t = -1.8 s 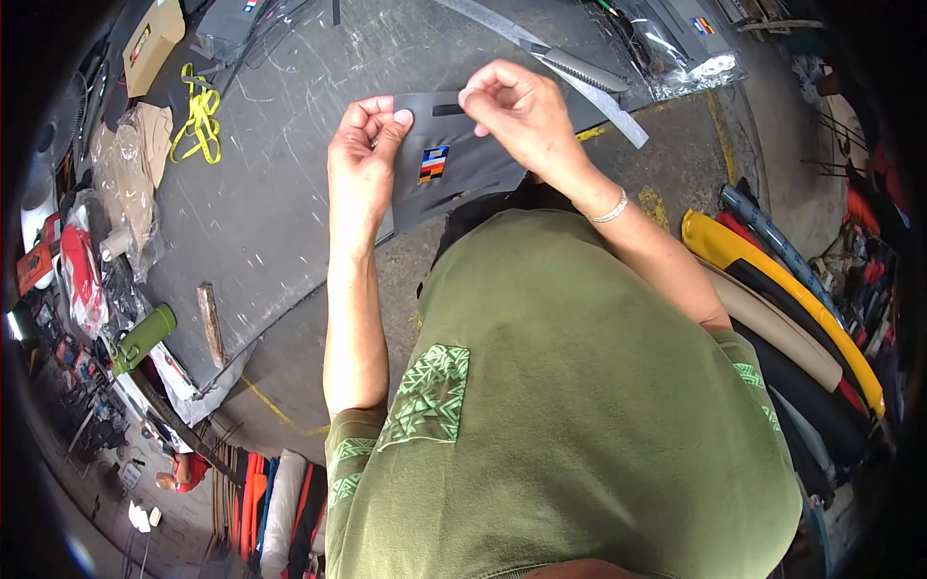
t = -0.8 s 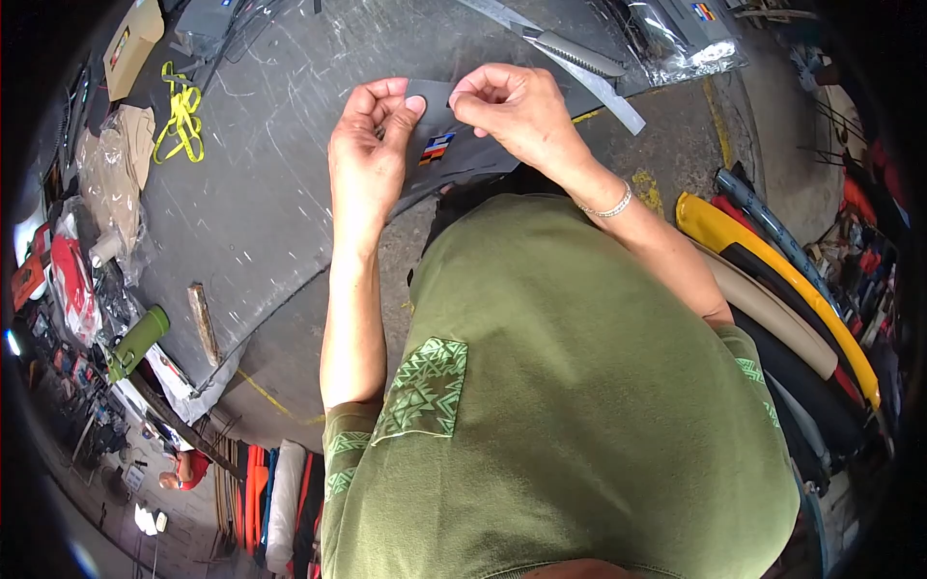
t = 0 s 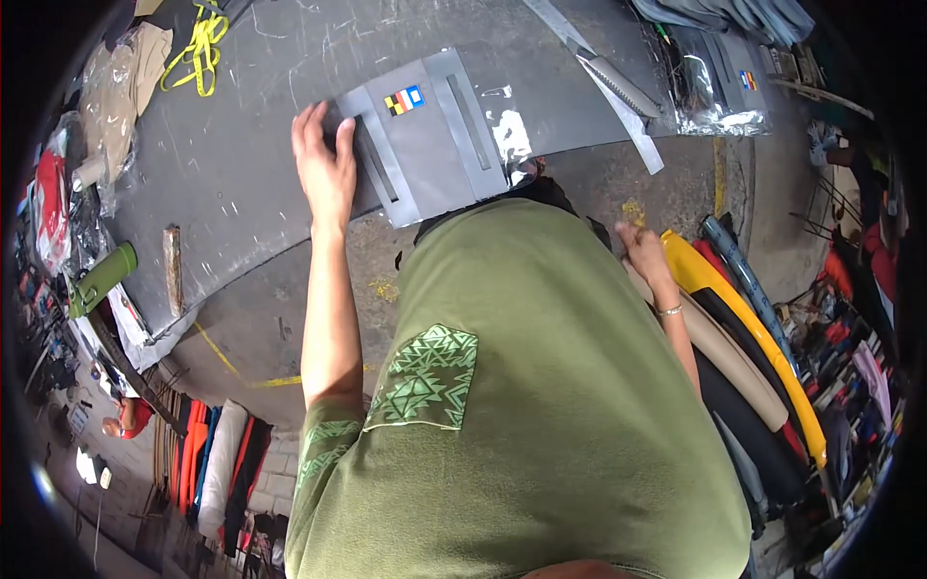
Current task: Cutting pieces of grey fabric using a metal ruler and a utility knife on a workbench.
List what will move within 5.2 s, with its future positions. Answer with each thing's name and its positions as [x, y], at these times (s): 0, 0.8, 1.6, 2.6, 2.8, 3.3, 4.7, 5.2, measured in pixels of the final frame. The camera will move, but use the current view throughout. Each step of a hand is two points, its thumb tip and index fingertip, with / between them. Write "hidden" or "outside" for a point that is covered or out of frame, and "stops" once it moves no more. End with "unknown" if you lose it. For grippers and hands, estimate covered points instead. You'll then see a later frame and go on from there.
grey fabric panel with two slots and flag patch: [426, 138] [422, 139] [408, 137] [396, 120] [381, 97] outside outside outside
left hand: [353, 122]/[327, 105] [313, 195]/[300, 189] [389, 216]/[411, 213] [392, 197]/[374, 184] [378, 184]/[357, 169] [246, 163]/[231, 169] [278, 165]/[271, 169] [348, 145]/[349, 137]
right hand: [624, 238]/[627, 241] [636, 178]/[635, 161] [619, 77]/[619, 46] [494, 112]/[491, 98] [478, 92]/[471, 58] unknown

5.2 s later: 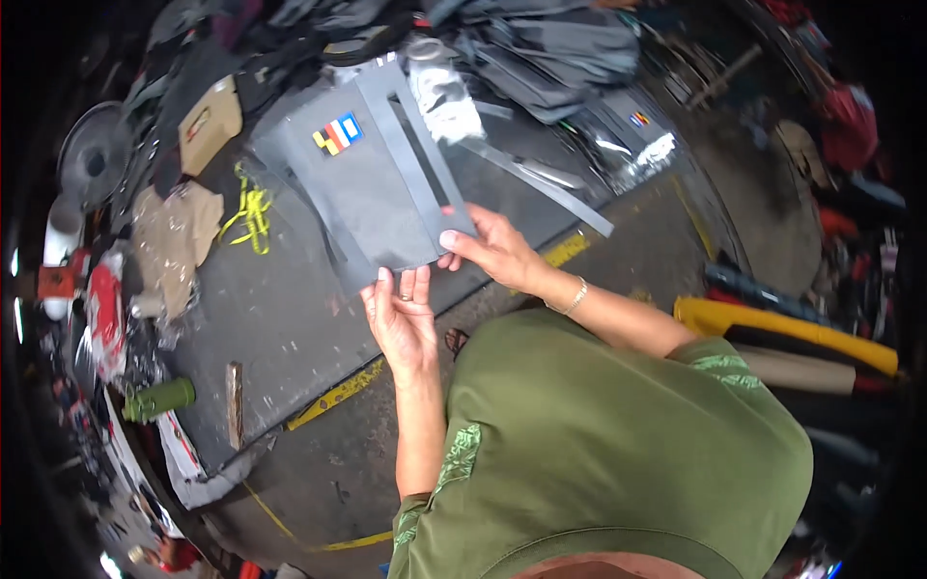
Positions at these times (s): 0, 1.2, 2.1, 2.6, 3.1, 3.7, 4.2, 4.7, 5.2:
grey fabric panel with two slots and flag patch: [369, 177] [644, 176] [615, 145] [608, 141] [598, 143] [606, 137] [614, 133] [608, 124] [616, 126]
grey backpack with light blue trim: [550, 65] [550, 65] [552, 56] [548, 51] [551, 47] [554, 45] stops
left hand: [387, 275]/[386, 271] [582, 125]/[576, 109] [546, 108]/[536, 94] [549, 99]/[538, 86] [550, 92]/[538, 80] [549, 89]/[537, 78] [548, 84]/[535, 74] [548, 83]/[532, 73] [549, 77]/[529, 67]
right hand: [449, 246]/[439, 223] [689, 209]/[684, 201] [657, 161]/[651, 159] [650, 156]/[644, 154] [640, 160]/[636, 156] [643, 147]/[641, 146] [653, 143]/[653, 135] [653, 124]/[651, 113] [663, 127]/[662, 114]

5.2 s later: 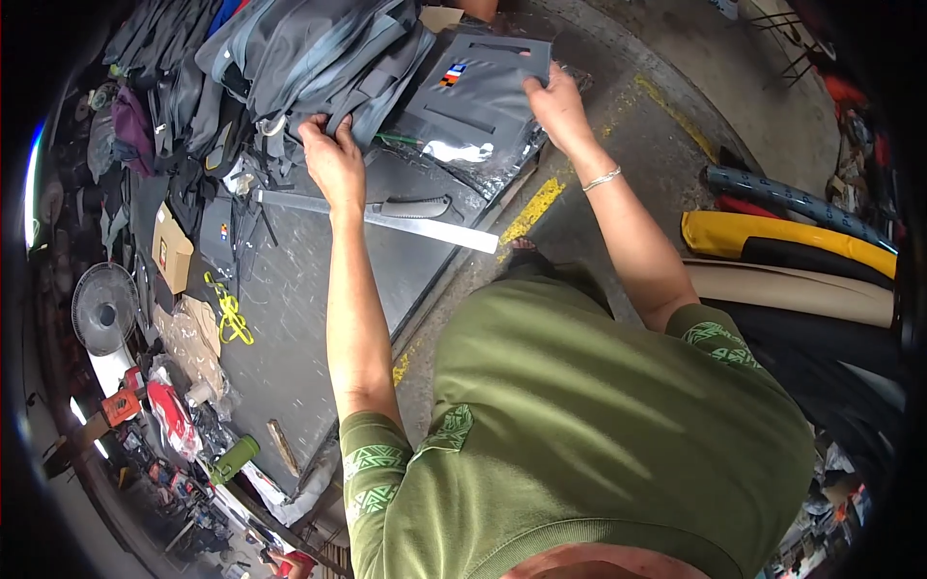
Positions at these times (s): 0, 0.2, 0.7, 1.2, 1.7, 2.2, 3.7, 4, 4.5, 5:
grey backpack with light blue trim: [340, 65] [344, 71] [350, 97] stops
left hand: [351, 115]/[328, 120] [365, 122]/[340, 124] [437, 155]/[416, 145] [453, 155]/[431, 133] [385, 240]/[368, 230] [369, 315]/[352, 312] unknown
right hand: [530, 74]/[526, 55] [500, 84]/[502, 67] [521, 87]/[527, 79] [530, 94]/[535, 109] [537, 94]/[526, 108] [522, 97]/[532, 111] [537, 331]/[547, 331] [540, 337]/[549, 336] [537, 350]/[543, 352] [539, 342]/[548, 341]

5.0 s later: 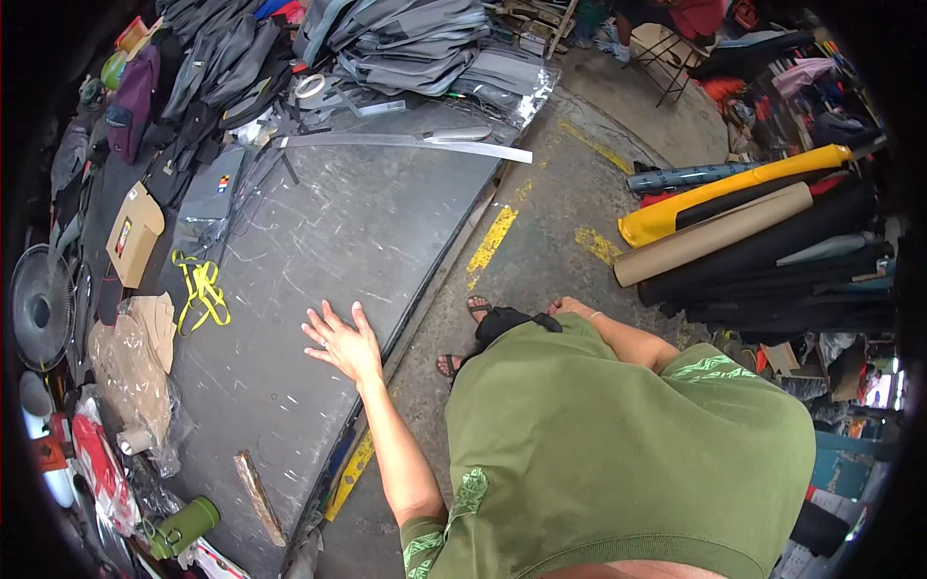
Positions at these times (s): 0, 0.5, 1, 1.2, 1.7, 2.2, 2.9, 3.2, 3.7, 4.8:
left hand: [360, 305]/[326, 304] [353, 311]/[322, 313] [352, 319]/[317, 326] unknown
right hand: [548, 315]/[555, 316] [530, 287]/[538, 288] [530, 265]/[536, 274] [534, 267]/[540, 276] [527, 261]/[526, 265] [518, 204]/[521, 198] [463, 165]/[460, 139] stops

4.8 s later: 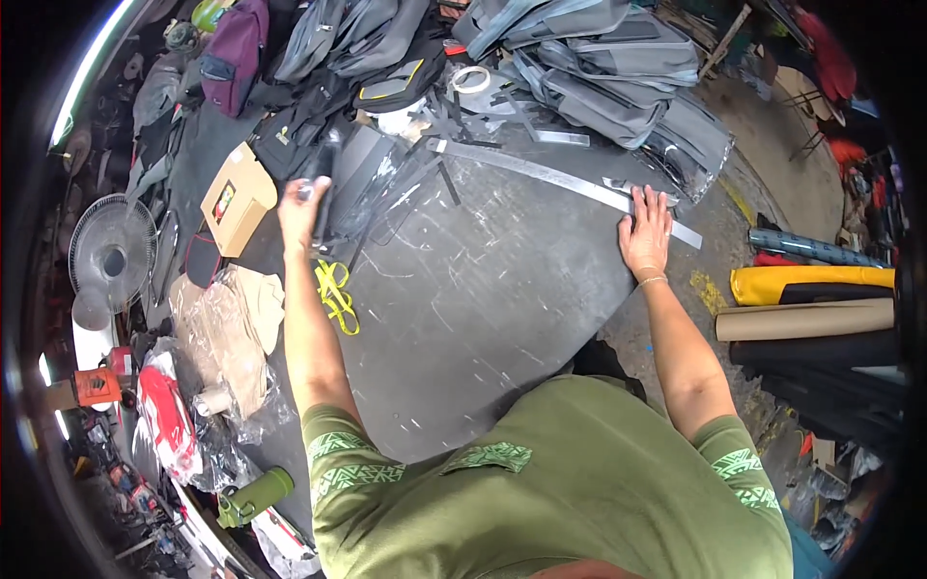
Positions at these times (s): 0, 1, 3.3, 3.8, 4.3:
uncut grey fabric panel with flag patch: [327, 181] [342, 189] [540, 299] [535, 301] [559, 298]
long metal ruler: [572, 182] [572, 182] [619, 196] [629, 232] [639, 240]
grey utility knife: [637, 191] [637, 191] [694, 224] [699, 264] [695, 246]
left hand: [327, 179]/[317, 186] [381, 177]/[375, 169] [565, 308]/[524, 278] [551, 304]/[500, 279] [567, 295]/[551, 270]

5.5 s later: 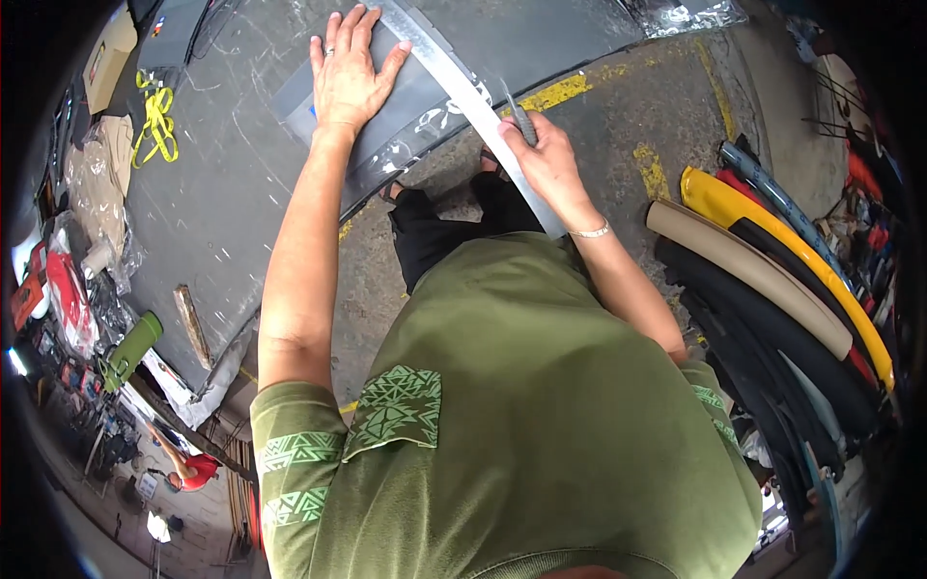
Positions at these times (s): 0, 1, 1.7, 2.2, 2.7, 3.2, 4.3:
long metal ruler: [471, 104] [456, 93] [455, 89] [456, 92] [459, 97] [458, 91] [456, 90]
grey utility knife: [523, 122] [512, 107] stops
left hand: [402, 55]/[369, 15] [423, 62]/[377, 9] unknown
right hand: [503, 126]/[509, 124] [488, 114]/[495, 121] stops

